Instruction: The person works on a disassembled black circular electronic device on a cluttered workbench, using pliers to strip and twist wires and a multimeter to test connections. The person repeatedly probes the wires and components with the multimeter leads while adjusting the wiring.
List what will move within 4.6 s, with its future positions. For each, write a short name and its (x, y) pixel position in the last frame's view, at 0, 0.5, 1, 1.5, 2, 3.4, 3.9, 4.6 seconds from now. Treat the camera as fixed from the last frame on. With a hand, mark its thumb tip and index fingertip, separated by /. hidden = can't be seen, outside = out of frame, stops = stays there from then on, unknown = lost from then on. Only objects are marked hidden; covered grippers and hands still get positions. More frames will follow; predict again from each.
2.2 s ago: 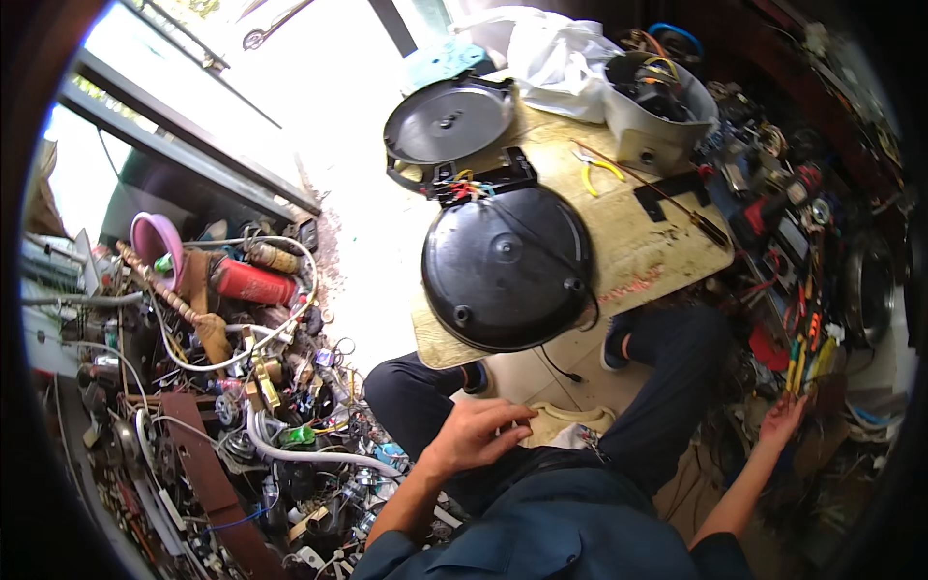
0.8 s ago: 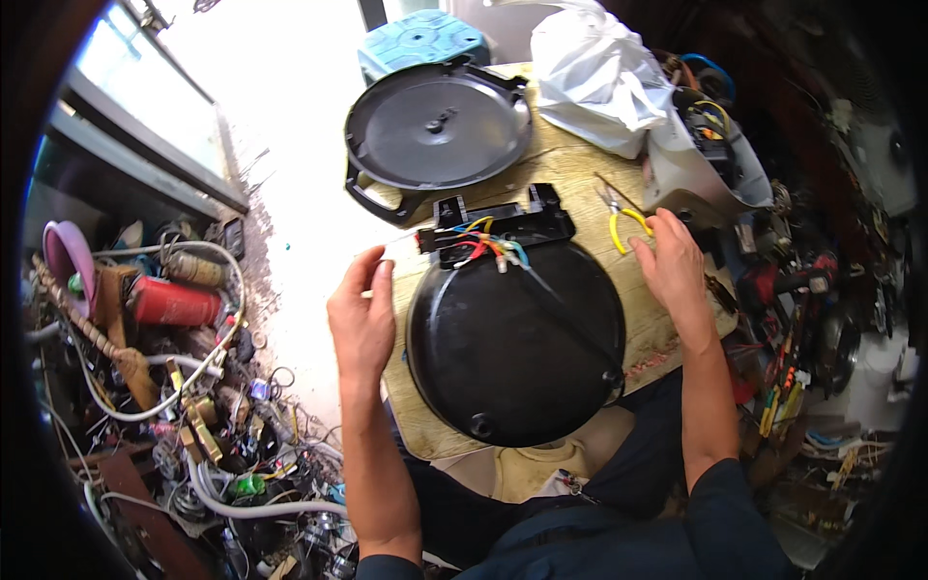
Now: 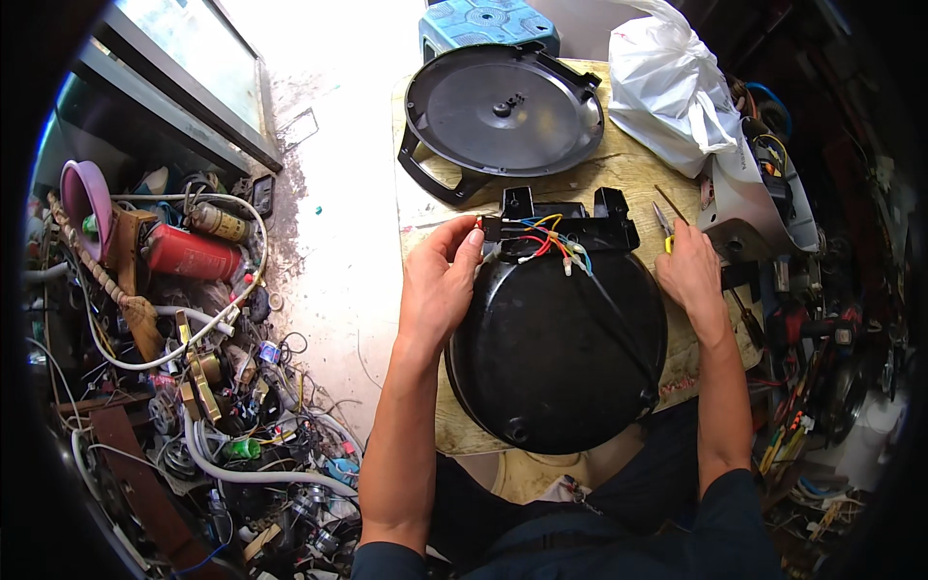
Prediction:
yellow-handled needle-nose pliers: (668, 235) (672, 231) (604, 221) (640, 286) (629, 312) (661, 238) (653, 227) (657, 230)
right hand: (673, 250)/(679, 228) (665, 241)/(668, 225) (620, 234)/(628, 215) (636, 297)/(646, 270) (625, 321)/(636, 297) (656, 245)/(670, 228) (645, 236)/(660, 211) (706, 299)/(716, 276)

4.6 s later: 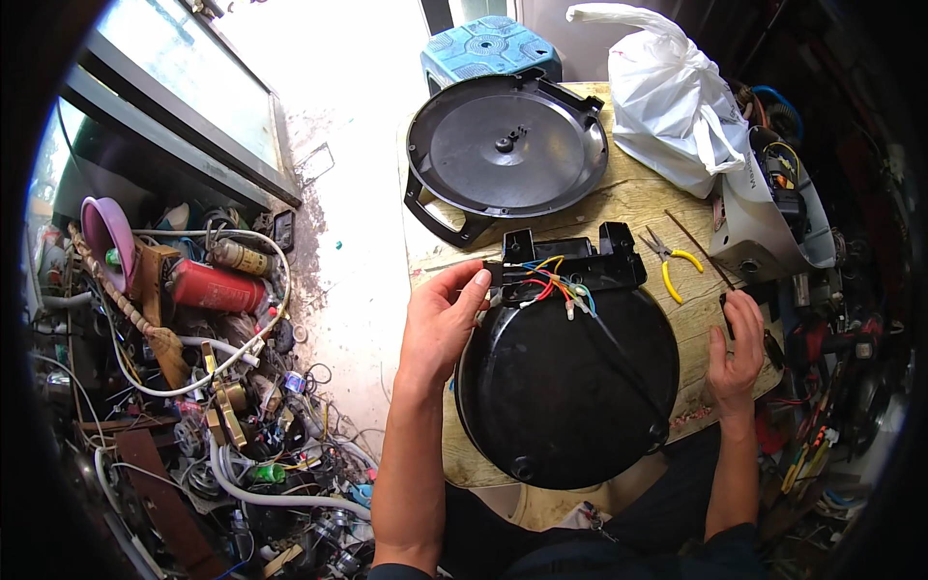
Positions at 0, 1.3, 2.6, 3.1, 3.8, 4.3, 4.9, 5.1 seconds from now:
yellow-handled needle-nose pliers: (668, 260) (668, 260) (668, 260) (666, 255) (669, 255) (670, 259) (684, 268) (680, 276)
right hand: (720, 327)/(729, 305) (715, 324)/(715, 307) (708, 321)/(708, 311) (679, 285)/(687, 256) (673, 274)/(680, 262) (676, 270)/(684, 258) (679, 271)/(694, 271) (674, 278)/(693, 277)

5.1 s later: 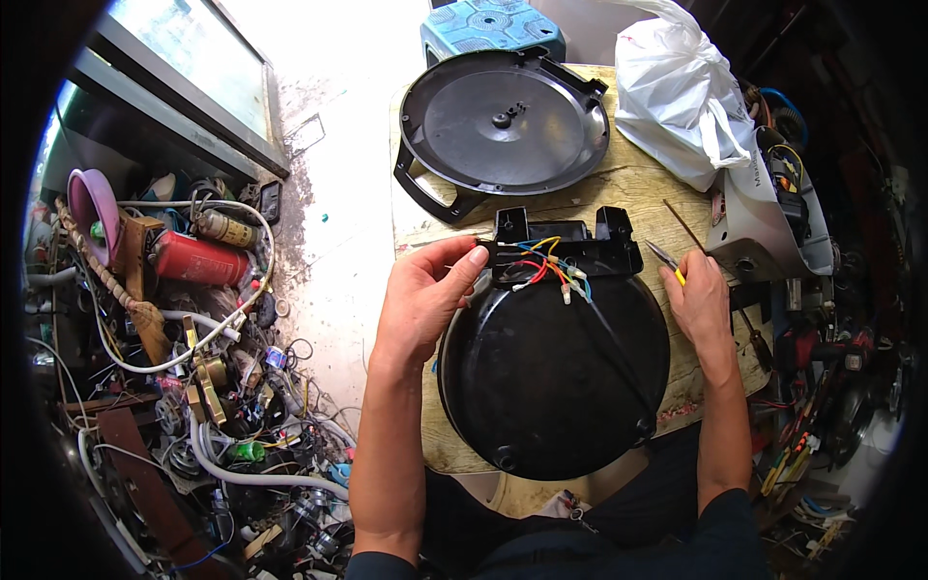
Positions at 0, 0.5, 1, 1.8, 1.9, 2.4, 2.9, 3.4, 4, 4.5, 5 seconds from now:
yellow-handled needle-nose pliers: (674, 268) (689, 275) (602, 263) (593, 250) (590, 252) (557, 251) (552, 253) (547, 254) (546, 254) (545, 246) (545, 245)
right hand: (668, 270)/(688, 271) (675, 278)/(698, 286) (605, 295)/(633, 282) (603, 276)/(622, 268) (605, 276)/(623, 267) (590, 266)/(598, 268) (581, 267)/(589, 267) (578, 273)/(588, 267) (576, 268)/(585, 262) (573, 256)/(587, 257) (576, 251)/(592, 254)

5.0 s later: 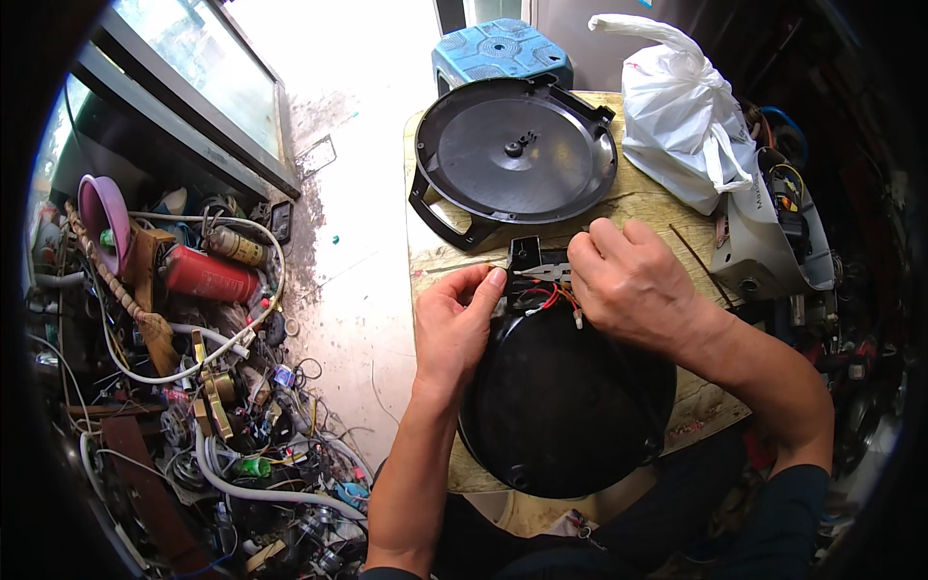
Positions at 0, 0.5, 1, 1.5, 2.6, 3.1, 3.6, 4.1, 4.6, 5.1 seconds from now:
yellow-handled needle-nose pliers: (558, 273) (560, 272) (559, 273) (560, 273) (609, 256) (711, 295) (715, 290) (710, 289) stops
right hand: (587, 278)/(602, 280) (592, 278)/(606, 280) (591, 277)/(606, 283) (593, 279)/(610, 284) (630, 269)/(649, 270) (694, 298)/(700, 299) (699, 295)/(704, 297) (694, 297)/(701, 301) stops

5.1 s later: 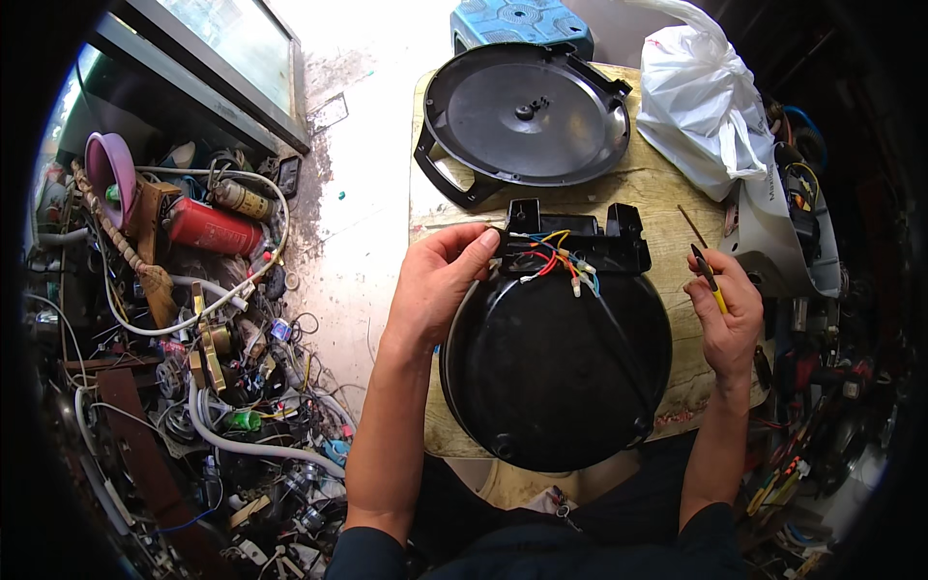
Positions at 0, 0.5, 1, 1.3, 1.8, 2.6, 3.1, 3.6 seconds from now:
yellow-handled needle-nose pliers: (709, 277) (705, 278) (700, 279) (610, 296) (568, 275) stops
left hand: (494, 236)/(497, 234) (496, 233)/(499, 234) (493, 238)/(495, 232) (494, 240)/(495, 229) (497, 254)/(493, 228) (498, 259)/(495, 228) stops
right hand: (693, 285)/(700, 287) (690, 286)/(697, 291) (690, 303)/(679, 323) (620, 302)/(614, 355) (566, 274)/(575, 325) (568, 278)/(585, 327) stops

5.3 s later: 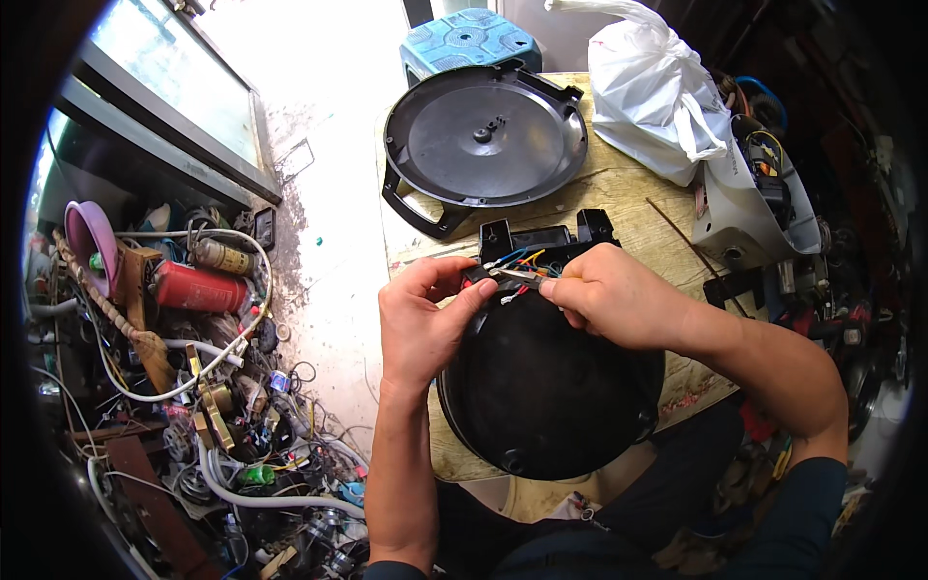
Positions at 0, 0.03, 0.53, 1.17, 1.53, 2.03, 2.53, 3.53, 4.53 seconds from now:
yellow-handled needle-nose pliers: (538, 283) (538, 283) (539, 280) (555, 279) (552, 284) (549, 284) (595, 258) (641, 246) (641, 246)
left hand: (490, 288)/(474, 265) (490, 286)/(474, 264) (483, 286)/(471, 263) (478, 297)/(464, 265) (474, 297)/(461, 264) (474, 295)/(459, 263) (459, 265)/(449, 252) (384, 260)/(382, 247) (560, 497)/(557, 487)
right hand: (547, 287)/(578, 320) (546, 287)/(579, 319) (549, 285)/(581, 314) (565, 290)/(596, 324) (560, 296)/(589, 317) (558, 296)/(584, 335) (608, 259)/(604, 310) (713, 325)/(717, 317) (748, 399)/(754, 392)

